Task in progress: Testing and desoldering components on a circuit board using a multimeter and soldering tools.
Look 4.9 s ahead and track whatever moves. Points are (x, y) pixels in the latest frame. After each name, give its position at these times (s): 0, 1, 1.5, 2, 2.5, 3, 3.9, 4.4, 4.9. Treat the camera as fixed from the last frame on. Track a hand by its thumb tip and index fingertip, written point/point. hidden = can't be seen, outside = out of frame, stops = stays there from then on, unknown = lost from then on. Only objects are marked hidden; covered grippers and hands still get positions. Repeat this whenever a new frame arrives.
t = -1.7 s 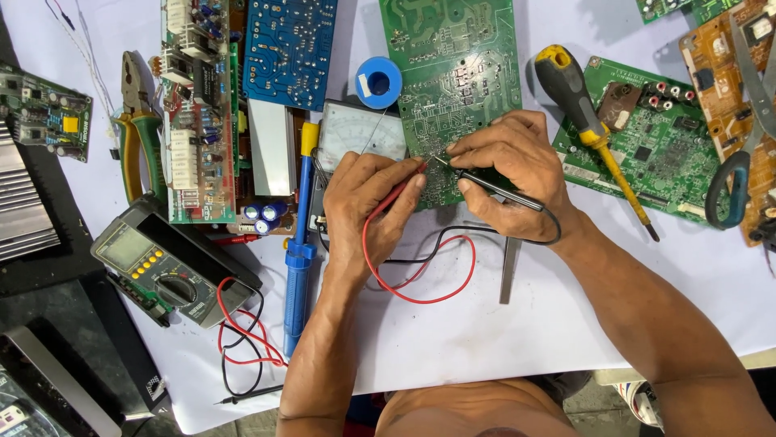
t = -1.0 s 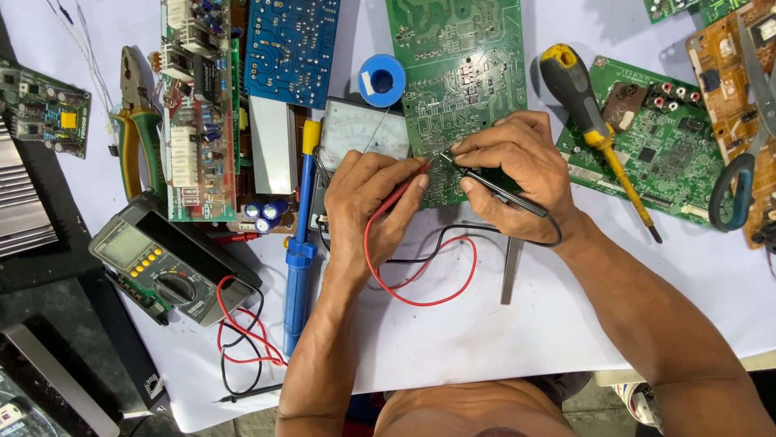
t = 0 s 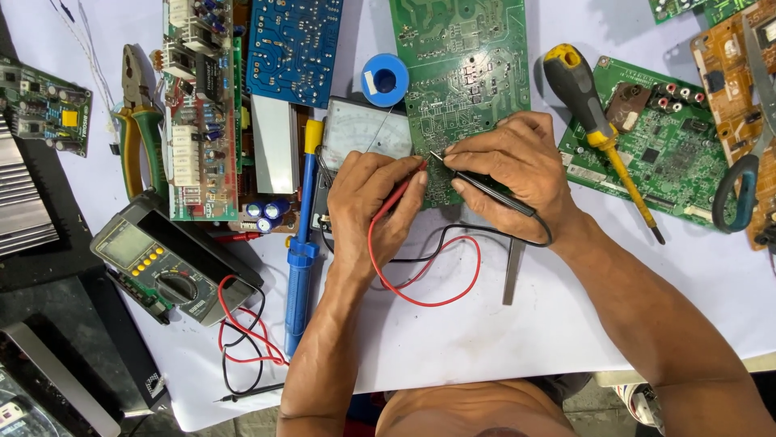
left hand: (425, 170)/(424, 159) (426, 171)/(426, 160) (423, 174)/(423, 165) (423, 176)/(423, 166) (420, 170)/(421, 159) (416, 172)/(417, 164) (411, 169)/(410, 162) stops

